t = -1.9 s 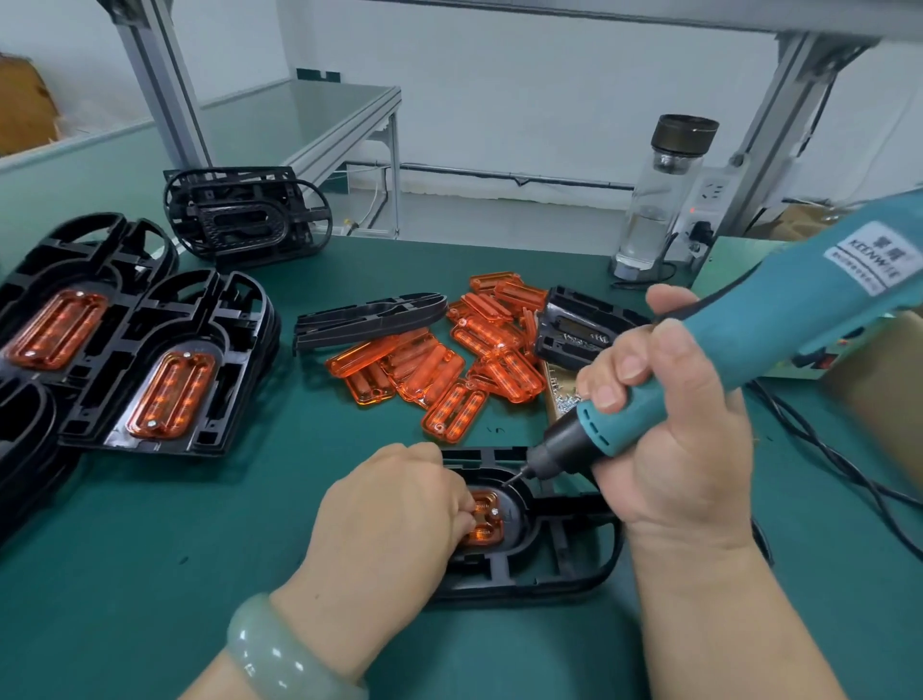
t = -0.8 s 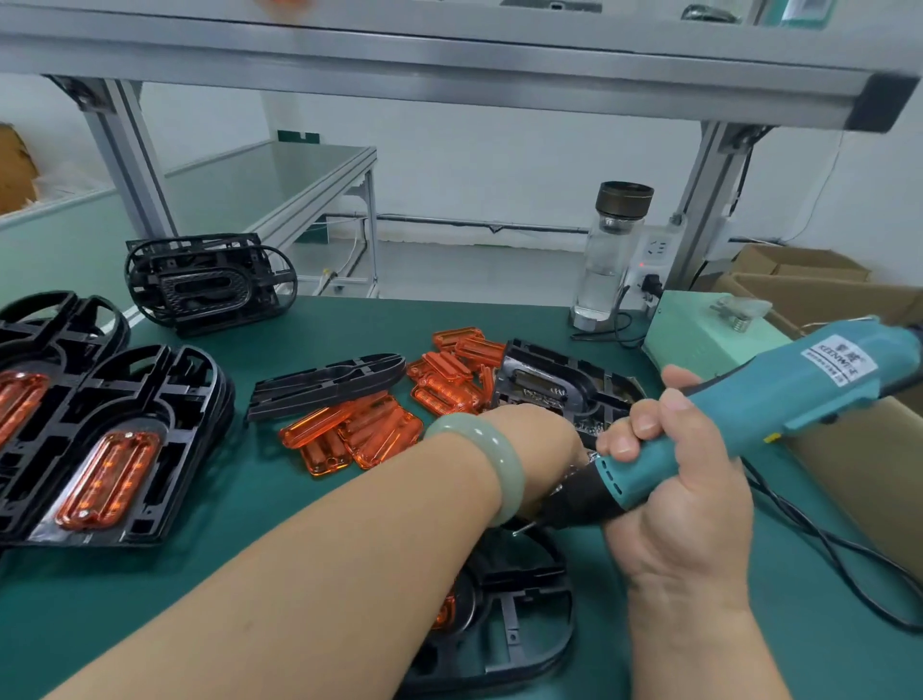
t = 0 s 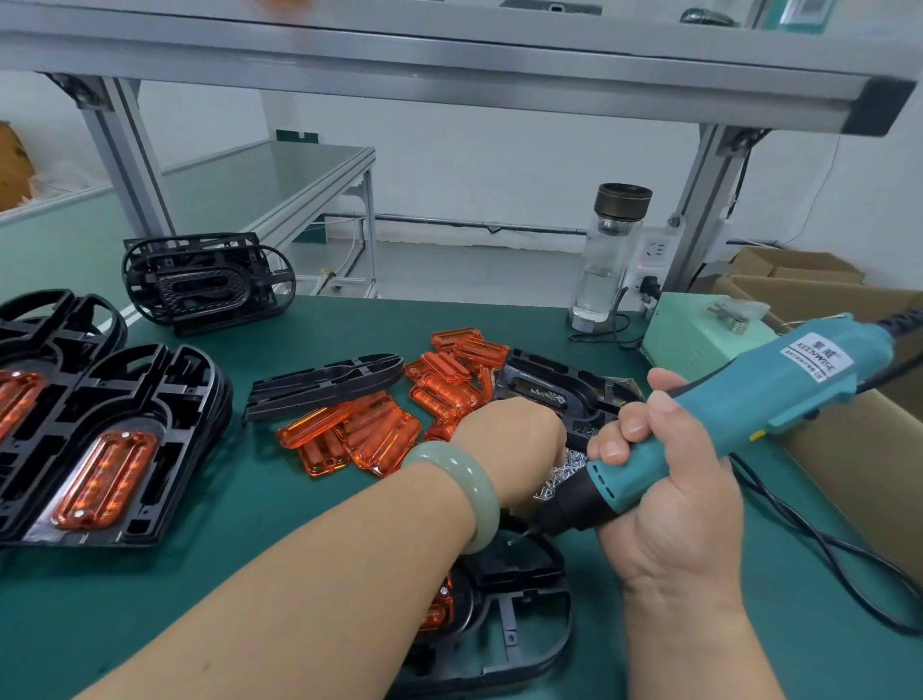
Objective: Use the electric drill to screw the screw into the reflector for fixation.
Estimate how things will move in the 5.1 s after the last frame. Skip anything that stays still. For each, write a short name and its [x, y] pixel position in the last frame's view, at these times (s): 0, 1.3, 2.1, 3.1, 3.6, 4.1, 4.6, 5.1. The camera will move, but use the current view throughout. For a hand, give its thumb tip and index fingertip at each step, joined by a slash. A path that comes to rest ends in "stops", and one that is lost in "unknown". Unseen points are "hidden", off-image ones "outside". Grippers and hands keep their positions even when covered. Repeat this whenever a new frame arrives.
teal electric screwdriver: [714, 421] [654, 459] [643, 469] [641, 469] [651, 467] stops
small silver screw: hidden hidden [427, 497] [441, 498] stops
left hand: [548, 454]/[568, 448] [411, 480]/[425, 478] [428, 502]/[447, 499] [433, 500]/[453, 499] [436, 486]/[457, 488] [437, 501]/[455, 500] [436, 504]/[443, 492] [364, 538]/[367, 533]
right hand: [647, 397]/[650, 375] [640, 408]/[646, 401] [642, 407]/[645, 416] [635, 401]/[637, 424] stops

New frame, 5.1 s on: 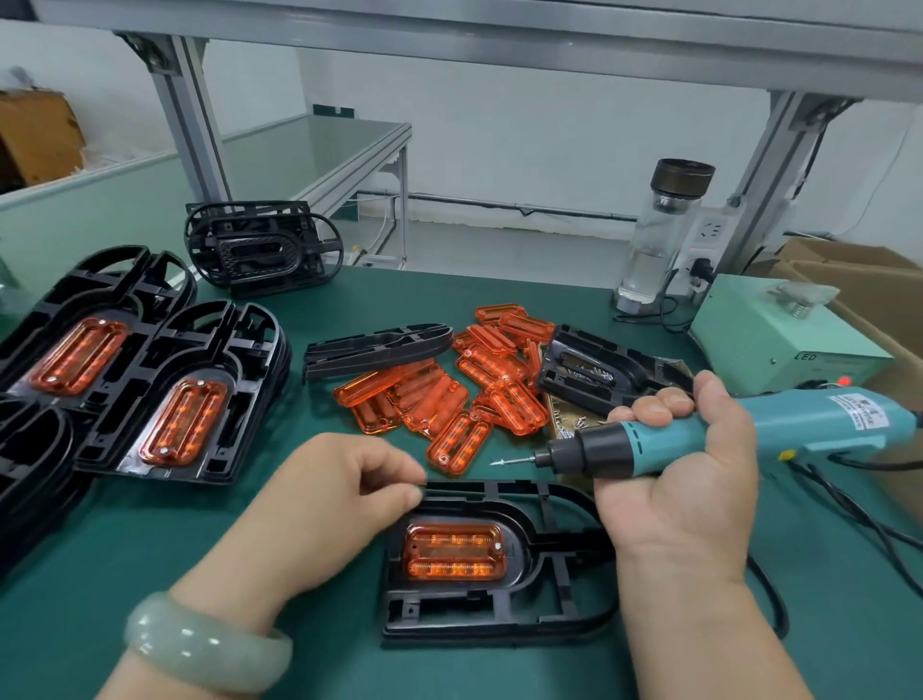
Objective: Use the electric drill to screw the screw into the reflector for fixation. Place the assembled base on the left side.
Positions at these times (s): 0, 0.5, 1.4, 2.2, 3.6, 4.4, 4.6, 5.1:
teal electric screwdriver: [721, 437] [702, 424] [649, 405] [631, 396] [595, 362] [637, 390] [685, 426] [767, 430]
black base with orange reflector: [498, 560] [513, 567] [501, 572] [506, 576] [509, 576] [507, 579] [524, 579] [550, 582]
small silver screw: [499, 462] [481, 492] [467, 542] [461, 548] [455, 548] [459, 556] [459, 556] hidden
left hand: [423, 492]/[428, 486] [461, 572]/[462, 508] [476, 581]/[470, 514] [478, 581]/[471, 516] [483, 568]/[469, 509] [486, 569]/[473, 507] [487, 569]/[480, 506] [602, 606]/[588, 480]
right hand: [696, 374]/[705, 392] [652, 370]/[667, 381] [570, 390]/[583, 375] [546, 396]/[559, 371] [492, 410]/[503, 378] [524, 420]/[536, 366] [665, 362]/[679, 339] [785, 377]/[801, 379]

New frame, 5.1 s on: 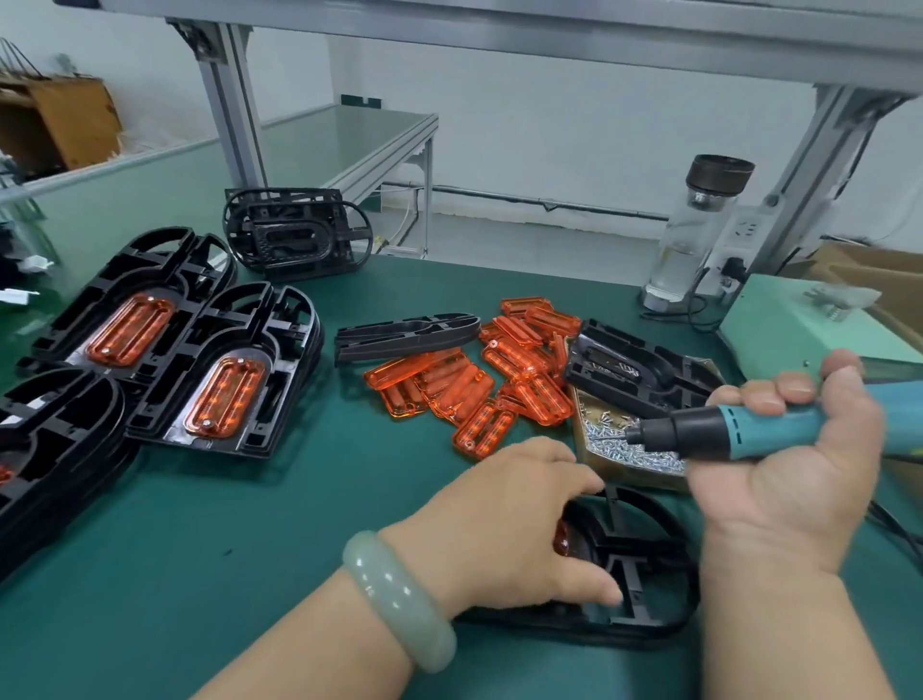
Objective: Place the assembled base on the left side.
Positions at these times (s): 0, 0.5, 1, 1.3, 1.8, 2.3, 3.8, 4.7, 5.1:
teal electric screwdriver: [800, 426] [797, 424] [756, 422] [747, 420] [751, 415] [750, 410] [787, 407] [798, 416] [775, 413]
black base with orange reflector: [577, 560] [526, 532] [293, 583] [178, 612] [63, 582] [177, 542] stops
black plastic base: [407, 338] [407, 338] [407, 338] [407, 338] [407, 338] [407, 338] [498, 342] [548, 554] [547, 561]
left hand: [625, 589]/[613, 468] [596, 579]/[566, 447] [400, 539]/[334, 440] [294, 555]/[203, 479] [226, 504]/[151, 469] [391, 403]/[363, 338] [477, 433]/[495, 383] [569, 684]/[586, 620] [578, 621]/[587, 556]
right hand: [822, 373]/[840, 375] [810, 369]/[826, 370] [755, 365]/[775, 366] [739, 366]/[760, 364] [722, 364]/[741, 363] [705, 365]/[723, 360] [748, 365]/[752, 353] [762, 363]/[781, 360] [729, 362]/[746, 360]

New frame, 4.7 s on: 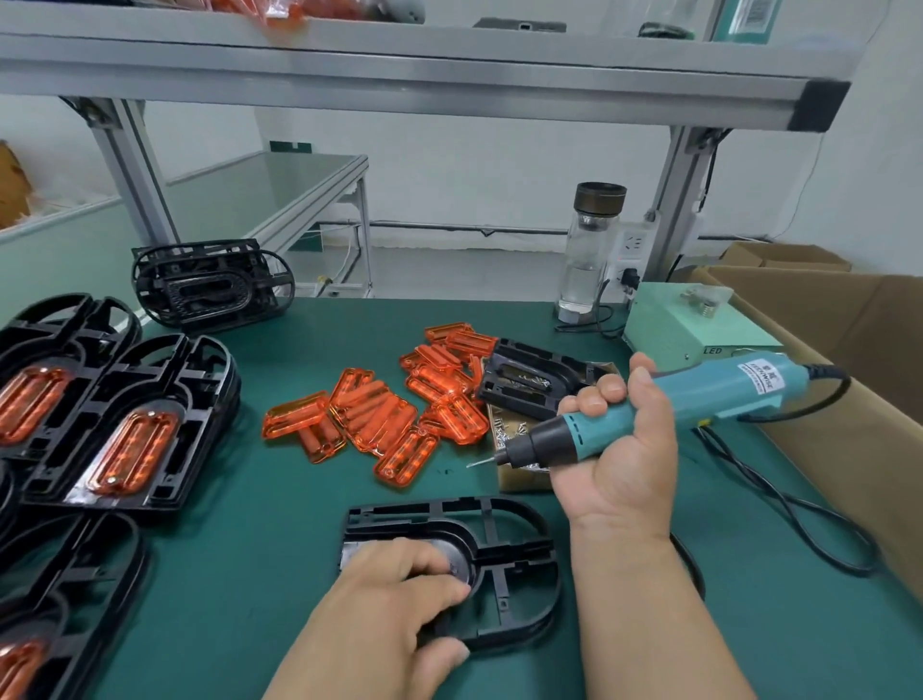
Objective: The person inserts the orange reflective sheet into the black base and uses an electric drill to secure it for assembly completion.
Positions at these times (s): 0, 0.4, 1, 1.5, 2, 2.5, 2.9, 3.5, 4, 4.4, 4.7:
teal electric screwdriver: [656, 408] [639, 408] [641, 411] [638, 413] [637, 418] [630, 415] [629, 414] [630, 416] [634, 415] [638, 413] [647, 414]
orange reflector: [407, 456] [407, 456] [411, 456] [387, 433] [391, 431] [427, 434] [425, 439] [430, 450] [383, 466] [393, 491] [394, 499]
left hand: [479, 693]/[495, 627] [486, 630]/[495, 566] [414, 474]/[408, 445] [392, 451]/[380, 416] [400, 449]/[379, 405] [418, 462]/[400, 393] [429, 470]/[408, 399] [449, 482]/[413, 410] [374, 454]/[390, 418] [377, 440]/[409, 431] [400, 468]/[412, 452]
right hand: [625, 366]/[637, 362] [600, 369]/[611, 365] [605, 371]/[615, 366] [599, 373]/[608, 370] [604, 378]/[614, 372] [593, 378]/[604, 373] [594, 379]/[604, 372] [594, 378]/[607, 371] [600, 379]/[611, 372] [604, 377]/[613, 372] [614, 376]/[623, 370]

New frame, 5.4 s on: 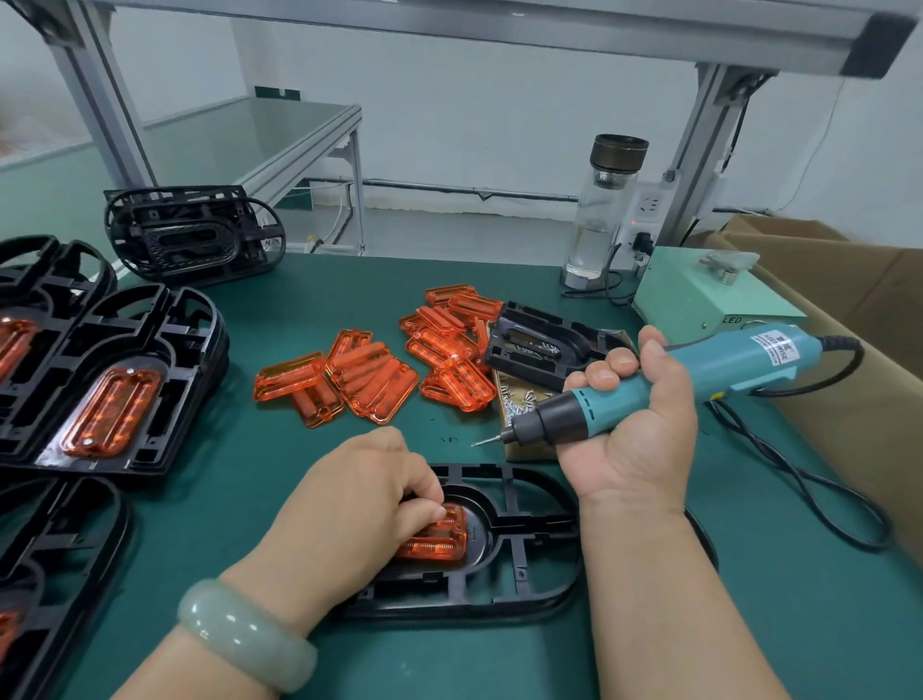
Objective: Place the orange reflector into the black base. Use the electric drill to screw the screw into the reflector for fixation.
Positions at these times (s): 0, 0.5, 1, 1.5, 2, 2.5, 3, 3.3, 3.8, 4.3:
teal electric screwdriver: [666, 382] [663, 383] [665, 381] [675, 381] [692, 384] [713, 388] [702, 389] [695, 387] [691, 386] [685, 386]
left hand: [451, 500]/[445, 503] [446, 515]/[446, 517] [434, 508]/[465, 498] [408, 508]/[430, 510] [413, 511]/[424, 510] [521, 385]/[538, 378] [528, 398]/[548, 407] [542, 402]/[550, 411] [554, 371]/[567, 368] [488, 347]/[494, 339]
right hand: [632, 340]/[644, 334] [625, 339]/[639, 334] [630, 340]/[644, 334] [639, 337]/[652, 333] [663, 338]/[677, 333] [692, 337]/[703, 332] [681, 340]/[689, 331] [674, 339]/[682, 329] [670, 339]/[680, 330] [660, 339]/[670, 329]

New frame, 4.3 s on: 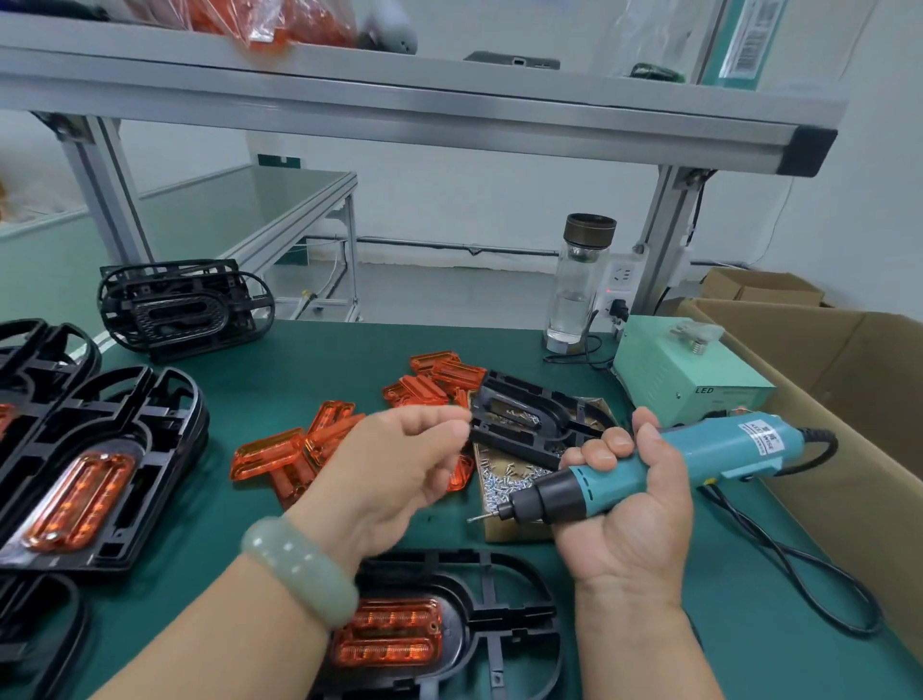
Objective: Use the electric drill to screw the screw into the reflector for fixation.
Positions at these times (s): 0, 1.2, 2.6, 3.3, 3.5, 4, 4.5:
teal electric screwdriver: [656, 469] [623, 483] [616, 484] [623, 478] [623, 480] [632, 468] [623, 443]
small silver screw: hidden hidden [422, 525] [421, 524] [422, 523] [437, 538] [447, 580]
left hand: [465, 428]/[471, 421] [407, 538]/[423, 509] [420, 533]/[433, 530] [422, 526]/[425, 547] [421, 532]/[430, 526] [411, 625]/[411, 615] [418, 628]/[397, 641]
right hand: [630, 421]/[638, 412] [606, 428]/[612, 432] [596, 427]/[606, 431] [591, 424]/[604, 423] [595, 425]/[605, 425] [594, 417]/[606, 425] [561, 418]/[572, 417]

